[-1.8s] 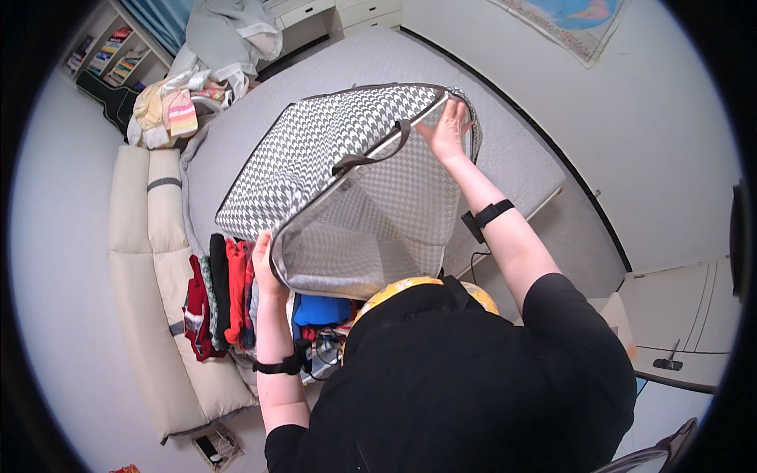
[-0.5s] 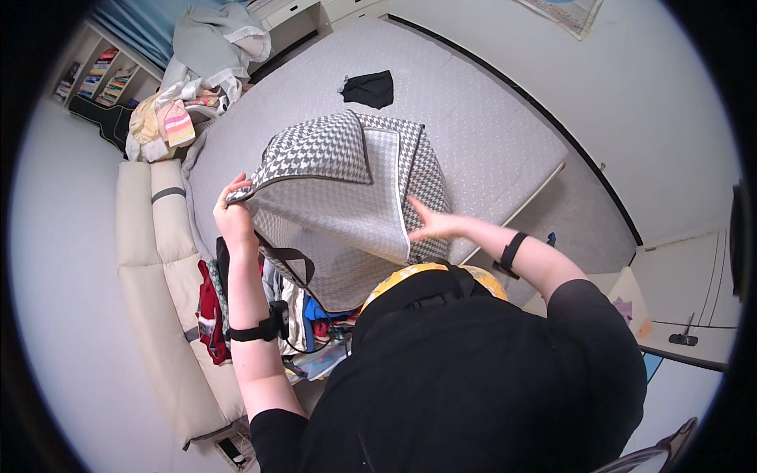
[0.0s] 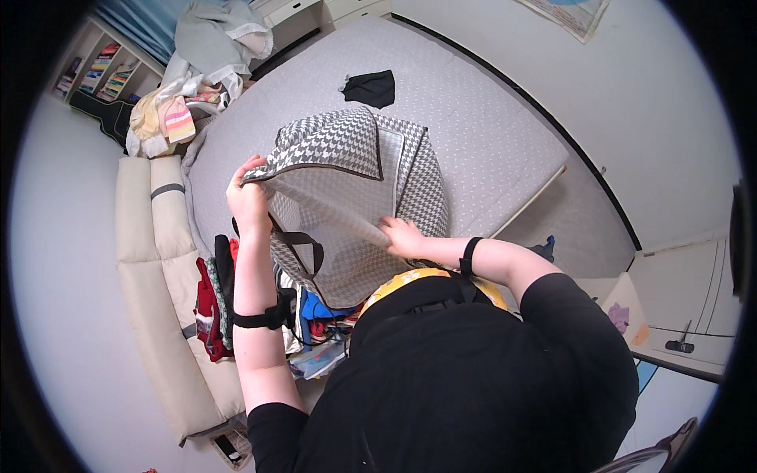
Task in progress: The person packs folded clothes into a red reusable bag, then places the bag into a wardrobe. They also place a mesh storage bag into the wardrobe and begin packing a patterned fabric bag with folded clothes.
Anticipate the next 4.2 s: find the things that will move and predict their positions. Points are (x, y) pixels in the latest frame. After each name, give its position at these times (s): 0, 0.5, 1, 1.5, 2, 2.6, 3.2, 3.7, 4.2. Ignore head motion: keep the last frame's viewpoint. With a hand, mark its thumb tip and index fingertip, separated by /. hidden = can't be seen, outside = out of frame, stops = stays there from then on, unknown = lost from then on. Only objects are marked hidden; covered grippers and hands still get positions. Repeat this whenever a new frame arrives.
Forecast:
gray houndstooth fabric storage bag: (350, 201) (378, 194) (392, 194) (403, 198) (393, 213) (403, 205) (402, 200) (406, 190) (417, 189)
left hand: (254, 177)/(264, 160) (267, 187)/(280, 186) (309, 204)/(295, 172) (304, 173)/(322, 177) (300, 183)/(291, 176) (326, 213)/(335, 198) (304, 209)/(276, 183) (313, 224)/(315, 210) (309, 215)/(307, 215)
right hand: (388, 250)/(378, 225) (473, 115)/(467, 115) (487, 113)/(475, 119) (446, 162)/(437, 102) (412, 161)/(399, 161) (413, 143)/(392, 118) (407, 155)/(390, 158) (431, 140)/(421, 142) (448, 122)/(436, 122)

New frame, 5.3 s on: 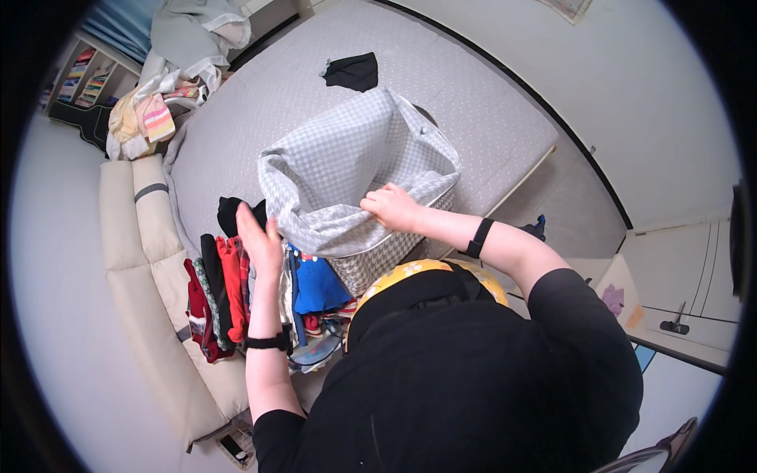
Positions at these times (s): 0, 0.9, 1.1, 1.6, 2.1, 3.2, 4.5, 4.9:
gray houndstooth fabric storage bag: (361, 183) (355, 187) (344, 186) (348, 192) (334, 198) (325, 208) (418, 162) (433, 167)
left hand: (270, 216)/(246, 202) (326, 260)/(296, 216) (361, 233)/(337, 189) (347, 254)/(358, 244) (342, 238)/(328, 214) (328, 273)/(317, 247) (350, 191)/(349, 187) (382, 224)/(376, 209)
right hand: (372, 216)/(369, 211) (399, 175)/(399, 170) (374, 208)/(373, 200) (440, 169)/(423, 167) (398, 146)/(405, 139) (401, 154)/(393, 155) (510, 196)/(510, 194) (440, 183)/(426, 177)

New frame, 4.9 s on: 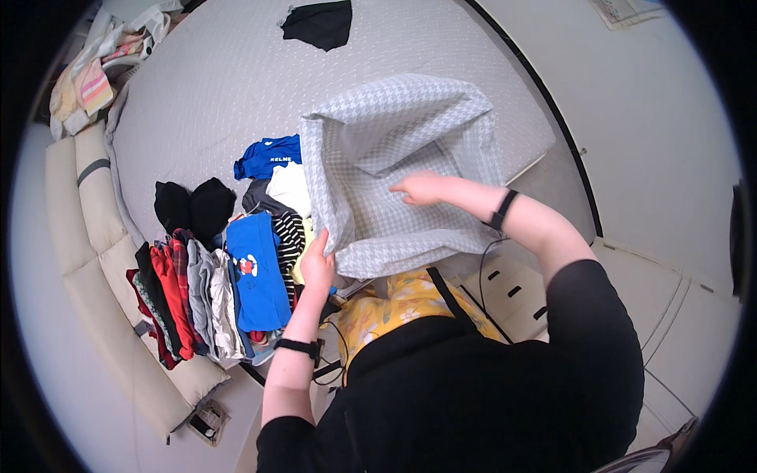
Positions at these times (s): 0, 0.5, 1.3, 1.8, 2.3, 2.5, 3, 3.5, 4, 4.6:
gray houndstooth fabric storage bag: (402, 175) (399, 169) (379, 171) (373, 179) stops
red vest with white fur trim: (148, 322) (148, 322) (148, 322) (148, 322) (148, 322) (148, 322) (148, 322) (148, 332) (143, 349) (145, 336)
left hand: (332, 250)/(325, 231) (328, 247)/(315, 227) (358, 282)/(353, 260) (301, 330)/(289, 317) (280, 332)/(268, 324) (264, 334)/(256, 325) (175, 336)/(159, 352) (190, 344)/(181, 345) (205, 383)/(202, 384) (181, 345)/(177, 346)
right hand: (407, 201)/(391, 186) (371, 164)/(366, 146) (389, 242)/(379, 226) (331, 301)/(320, 287) (274, 256)/(295, 238) (272, 261)/(284, 233) (231, 304)/(223, 280) (228, 329)/(222, 316) (202, 344)/(197, 334) (157, 325)/(158, 296)

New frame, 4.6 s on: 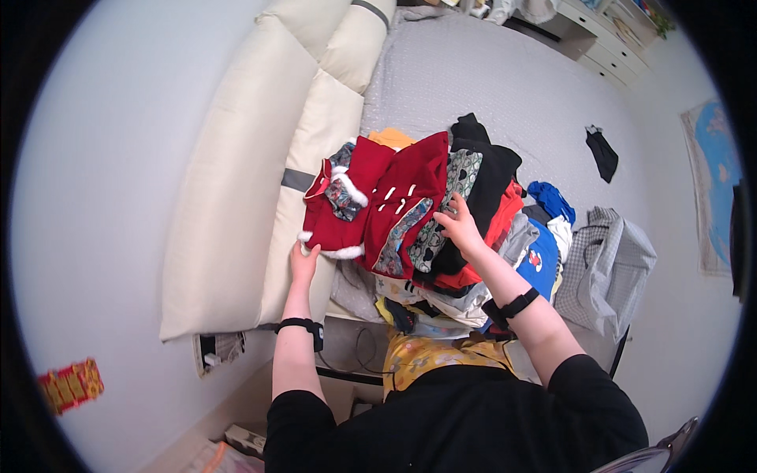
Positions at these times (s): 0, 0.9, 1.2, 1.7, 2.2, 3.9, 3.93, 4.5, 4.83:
gray houndstooth fabric storage bag: (607, 271) (607, 271) (607, 271) (607, 271) (607, 271) (625, 278) (627, 278) (630, 275) (634, 274)
red vest with white fur trim: (378, 201) (474, 241) (533, 283) (601, 316) (641, 326) (582, 274) (581, 274) (580, 278) (583, 280)
left hand: (318, 246)/(299, 240) (467, 304)/(471, 296) (509, 339)/(516, 330) (553, 307)/(546, 276) (585, 306)/(585, 283) (569, 320)/(565, 300) (570, 321)/(566, 301) (573, 304)/(566, 297) (573, 304)/(567, 296)
right hand: (433, 213)/(453, 193) (493, 236)/(467, 235) (516, 287)/(517, 260) (588, 328)/(592, 301) (644, 341)/(649, 326) (585, 279)/(582, 273) (586, 278)/(583, 272) (581, 275)/(583, 266) (583, 280)/(579, 272)

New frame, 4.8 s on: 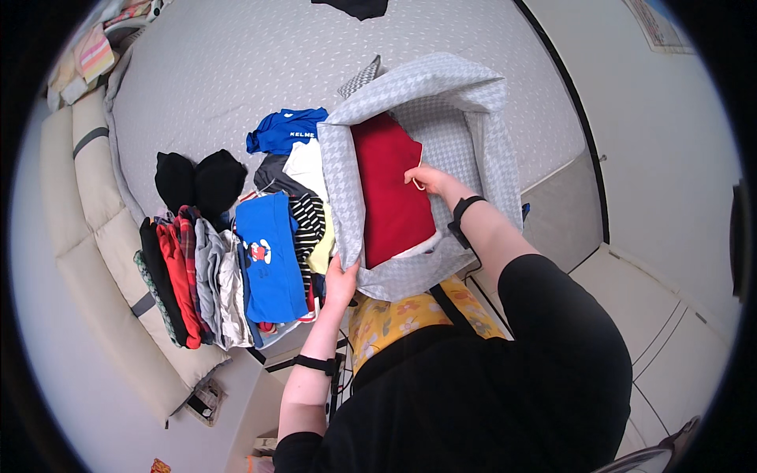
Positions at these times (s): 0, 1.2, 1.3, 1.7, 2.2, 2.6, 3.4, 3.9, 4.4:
gray houndstooth fabric storage bag: (419, 174) (347, 260) (347, 260) (347, 260) (347, 260) (347, 260) (314, 259) (318, 242) (332, 234)
red vest with white fur trim: (393, 189) (361, 234) stops
green and navy patterned garment: (155, 296) (163, 279) (164, 274) (161, 282) (165, 312) (192, 344) (252, 338) (291, 241) (299, 238)
left hand: (357, 260)/(350, 248) (183, 310)/(167, 309) (183, 305)/(164, 301) (164, 307)/(153, 289) (163, 358)/(148, 335) (178, 354)/(168, 328) (251, 343)/(241, 311) (238, 321)/(227, 299) (233, 327)/(227, 305)
right hand: (402, 182)/(396, 170) (279, 296)/(274, 283) (273, 304)/(269, 292) (252, 317)/(250, 304) (189, 304)/(198, 281) (193, 351)/(187, 326) (254, 366)/(247, 331) (297, 276)/(278, 238) (279, 280)/(277, 263)

